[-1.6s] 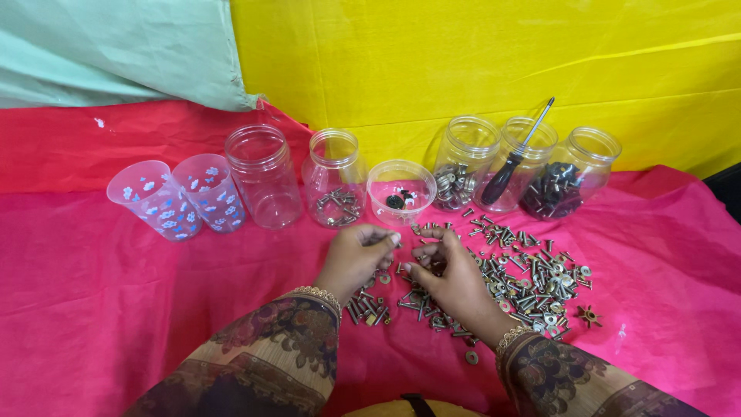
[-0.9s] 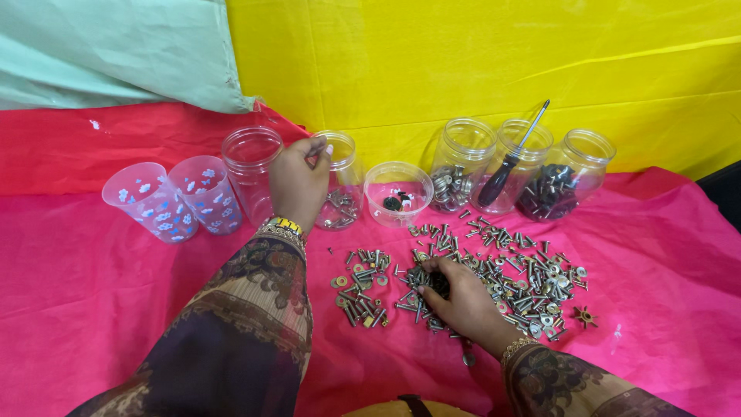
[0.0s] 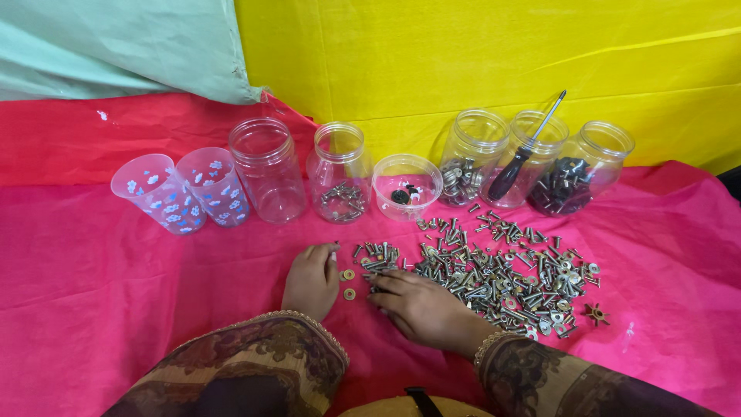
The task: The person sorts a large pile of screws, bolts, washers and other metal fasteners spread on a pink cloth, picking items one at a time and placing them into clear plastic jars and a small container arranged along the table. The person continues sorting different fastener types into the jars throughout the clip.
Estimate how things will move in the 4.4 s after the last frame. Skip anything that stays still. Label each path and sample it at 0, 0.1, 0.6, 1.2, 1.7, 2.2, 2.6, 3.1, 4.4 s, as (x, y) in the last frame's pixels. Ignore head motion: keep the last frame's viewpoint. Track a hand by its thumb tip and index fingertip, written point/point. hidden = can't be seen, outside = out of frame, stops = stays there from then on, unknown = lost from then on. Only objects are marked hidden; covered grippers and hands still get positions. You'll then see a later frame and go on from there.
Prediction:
small bunch of screws and washers: (380, 287) (396, 284) hidden hidden hidden hidden hidden hidden hidden
small silver screw: hidden hidden hidden hidden hidden hidden (393, 273) (369, 197) hidden
small dark screw: hidden hidden hidden (441, 255) (440, 260) (443, 261) (443, 266) (443, 263) (361, 128)
left hand: (331, 258)/(334, 247) (331, 259)/(334, 246) (342, 256)/(339, 241) (407, 272)/(416, 260) (397, 274)/(407, 264) (381, 289)/(398, 277) (380, 288)/(394, 277) (370, 203)/(366, 188) (353, 136)/(353, 129)
right hand: (387, 314)/(373, 297) (396, 303)/(387, 287) (414, 272)/(415, 260) (448, 265)/(445, 259) (446, 266)/(444, 263) (448, 267)/(445, 263) (449, 270)/(446, 268) (450, 268)/(445, 266) (431, 239)/(427, 238)

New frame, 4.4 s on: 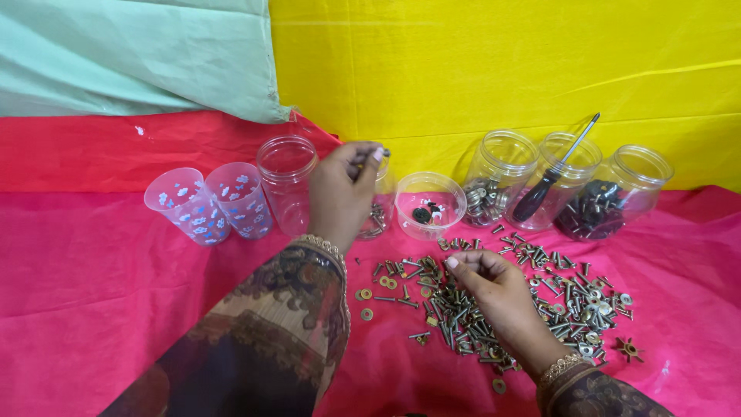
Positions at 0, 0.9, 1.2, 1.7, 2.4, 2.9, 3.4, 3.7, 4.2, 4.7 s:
silver screw: (384, 299) (384, 299) (390, 306) (390, 309) (394, 298) (371, 143) hidden hidden hidden hidden
long silver bolt: (406, 303) (406, 303) (412, 310) (419, 310) (418, 307) (418, 305) (422, 284) (418, 275) (358, 159) hidden
left hand: (378, 159)/(377, 152) (398, 323)/(395, 301) (393, 312)/(387, 302) (389, 313)/(386, 306) (394, 300)/(391, 289) (376, 145)/(363, 139) (410, 259)/(406, 251) (410, 265)/(415, 259) (362, 153)/(357, 149) (391, 241)/(389, 233)
right hand: (455, 264)/(451, 262) (420, 324)/(421, 305) (422, 324)/(426, 309) (426, 323)/(428, 312) (427, 321)/(429, 311) (426, 317)/(429, 307) (432, 294)/(432, 290) (425, 290)/(422, 279) (418, 311)/(406, 299) (419, 297)/(416, 293)

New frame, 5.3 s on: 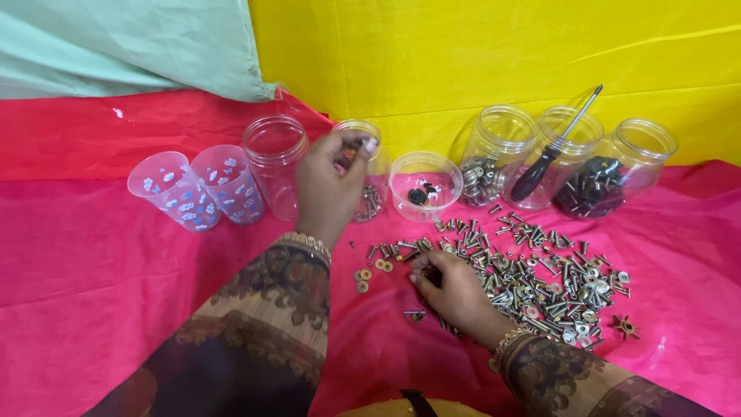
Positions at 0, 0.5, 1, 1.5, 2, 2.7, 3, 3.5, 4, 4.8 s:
long dark metal bolt: hidden hidden hidden (399, 268) (345, 132) hidden hidden hidden hidden hidden
long metal screw: hidden hidden hidden hidden (411, 260) (414, 246) (382, 184) (346, 138) hidden hidden
left hand: (369, 149)/(365, 142) (361, 128)/(349, 110) (387, 266)/(393, 251) (396, 271)/(395, 262) (350, 134)/(344, 126) (415, 245)/(412, 243) (385, 186)/(387, 179) (351, 134)/(345, 130) (359, 186)/(355, 181) (398, 274)/(396, 265)
right hand: (412, 278)/(416, 267) (406, 274)/(398, 247) (404, 283)/(399, 272) (414, 275)/(414, 264) (421, 273)/(424, 265) (418, 256)/(421, 236) (417, 256)/(423, 242) (443, 252)/(444, 247) (451, 260)/(450, 249) (421, 282)/(422, 269)

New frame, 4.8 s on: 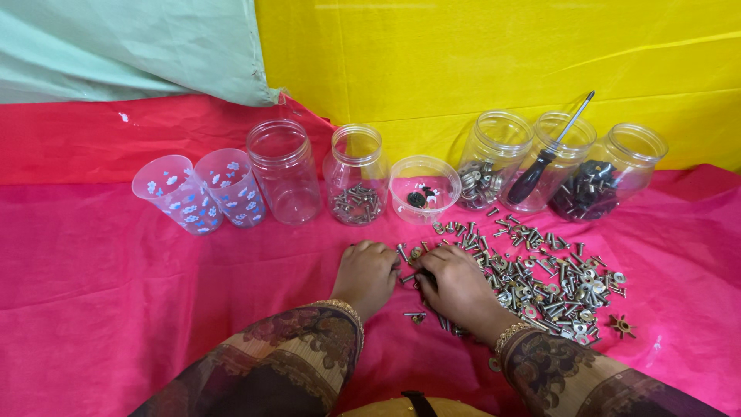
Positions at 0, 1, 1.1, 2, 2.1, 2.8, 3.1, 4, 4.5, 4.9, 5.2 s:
silver screw: hidden (385, 233) (378, 196) hidden hidden hidden hidden hidden hidden hidden hidden
steel bolt: (408, 278) (408, 278) (408, 278) (408, 278) (408, 278) (414, 269) (368, 193) hidden hidden hidden hidden
left hand: (396, 273)/(394, 263) (385, 237)/(389, 227) (377, 207)/(378, 195) (383, 167)/(381, 150) (393, 201)/(393, 185) (411, 269)/(414, 265) (380, 198)/(373, 185) (412, 230)/(411, 217) (420, 275)/(415, 253) stops
right hand: (419, 280)/(420, 267) (418, 283)/(416, 268) (418, 283)/(416, 268) (436, 281)/(428, 266) (423, 286)/(414, 267) (417, 274)/(418, 267) (425, 274)/(426, 267) (444, 262)/(447, 237) (438, 279)/(436, 268) (438, 261)/(435, 250) (442, 256)/(447, 252)

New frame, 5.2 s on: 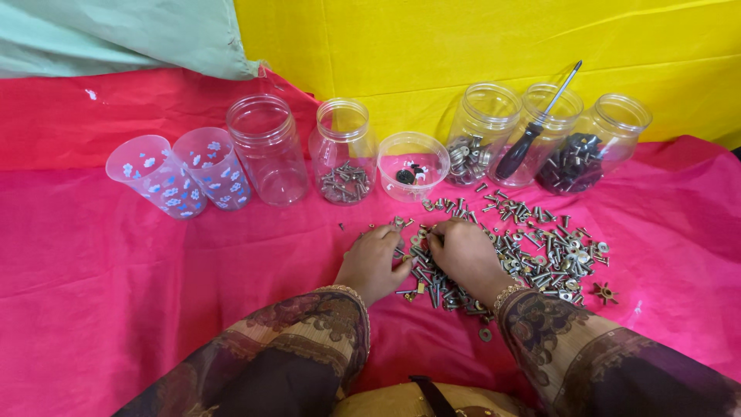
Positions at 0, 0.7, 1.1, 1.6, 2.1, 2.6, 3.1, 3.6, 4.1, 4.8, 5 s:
dark metal screw: hidden (431, 229) (422, 223) (367, 141) hidden hidden hidden hidden hidden hidden hidden
short metal screw: hidden hidden hidden hidden hidden hidden (473, 229) (439, 229) (333, 108) hidden hidden
left hand: (409, 261)/(398, 233) (406, 261)/(396, 238) (425, 232)/(422, 225) (373, 146)/(367, 130) (354, 128)/(330, 101) (443, 266)/(441, 231) (445, 290)/(439, 253) (434, 233)/(435, 222) (326, 115)/(319, 109) (397, 242)/(392, 232) (395, 262)/(392, 243)
right hand: (431, 238)/(436, 234) (431, 235)/(437, 226) (429, 229)/(426, 214) (445, 251)/(448, 244) (467, 240)/(470, 235) (469, 247)/(474, 228) (478, 233)/(473, 224) (445, 227)/(440, 222) (457, 250)/(464, 236) (468, 233)/(464, 211) (471, 238)/(464, 226)

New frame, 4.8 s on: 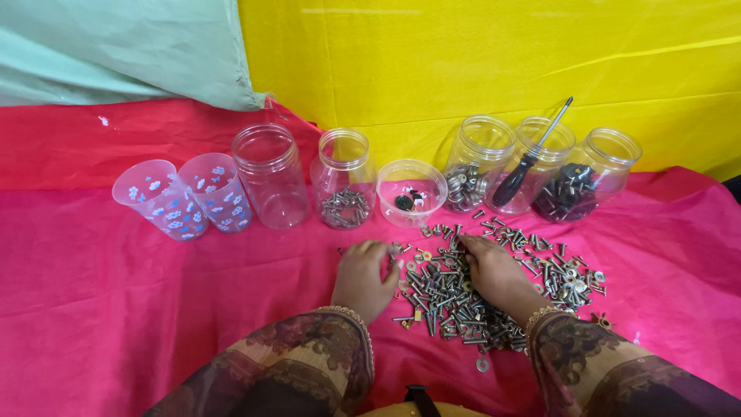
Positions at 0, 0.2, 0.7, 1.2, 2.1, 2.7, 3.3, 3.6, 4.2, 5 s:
short silver screw: hidden hidden (497, 241) (485, 236) (337, 131) hidden hidden hidden hidden hidden
left hand: (397, 263)/(392, 253) (395, 283)/(392, 263) (394, 281)/(389, 262) (413, 264)/(405, 243) (332, 140)/(328, 127) (340, 131)/(327, 119) (398, 229)/(394, 214) (406, 243)/(405, 229) (429, 250)/(423, 246) (419, 253)/(420, 251)
right hand: (467, 254)/(462, 232) (470, 259)/(463, 247) (504, 246)/(500, 236) (490, 239)/(496, 235) (488, 244)/(483, 252) (497, 225)/(506, 200) (491, 228)/(480, 209) (483, 230)/(476, 224) (486, 244)/(483, 237) (472, 245)/(472, 222)

